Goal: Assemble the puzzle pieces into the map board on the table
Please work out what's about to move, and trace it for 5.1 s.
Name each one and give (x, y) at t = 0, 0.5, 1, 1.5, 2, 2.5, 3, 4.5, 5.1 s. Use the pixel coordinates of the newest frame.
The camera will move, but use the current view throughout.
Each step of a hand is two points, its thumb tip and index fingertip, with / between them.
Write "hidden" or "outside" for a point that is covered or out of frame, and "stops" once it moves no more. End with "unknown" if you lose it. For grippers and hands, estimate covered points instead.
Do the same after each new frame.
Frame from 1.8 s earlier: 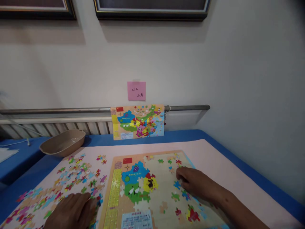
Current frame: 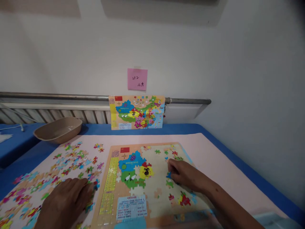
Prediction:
blue puzzle piece: (169, 175) (167, 172) (162, 173) (148, 183) (140, 191) (140, 174) (140, 164) (139, 166) (138, 167)
right hand: (176, 176)/(173, 173) (170, 172)/(168, 169) (163, 170)/(159, 169) (149, 178)/(143, 175) (144, 182)/(140, 177) (153, 161)/(153, 166) (148, 172)/(144, 175) (149, 172)/(144, 173) (150, 172)/(141, 173)

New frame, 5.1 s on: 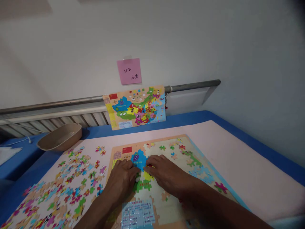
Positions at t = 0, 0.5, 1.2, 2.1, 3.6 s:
left hand: (134, 170)/(140, 174) (136, 169)/(138, 175) (121, 161)/(127, 164) (99, 170)/(102, 168) (97, 180)/(99, 178)
right hand: (155, 172)/(146, 174) (153, 171)/(147, 174) (150, 167)/(149, 170) (151, 170)/(150, 175) (161, 166)/(160, 170)

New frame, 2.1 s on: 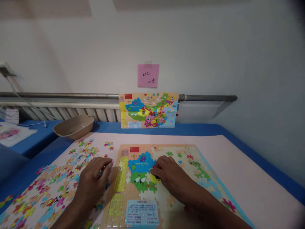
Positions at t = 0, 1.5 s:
left hand: (111, 163)/(113, 162) (107, 172)/(109, 170)
right hand: (158, 173)/(156, 178) (168, 171)/(166, 174)

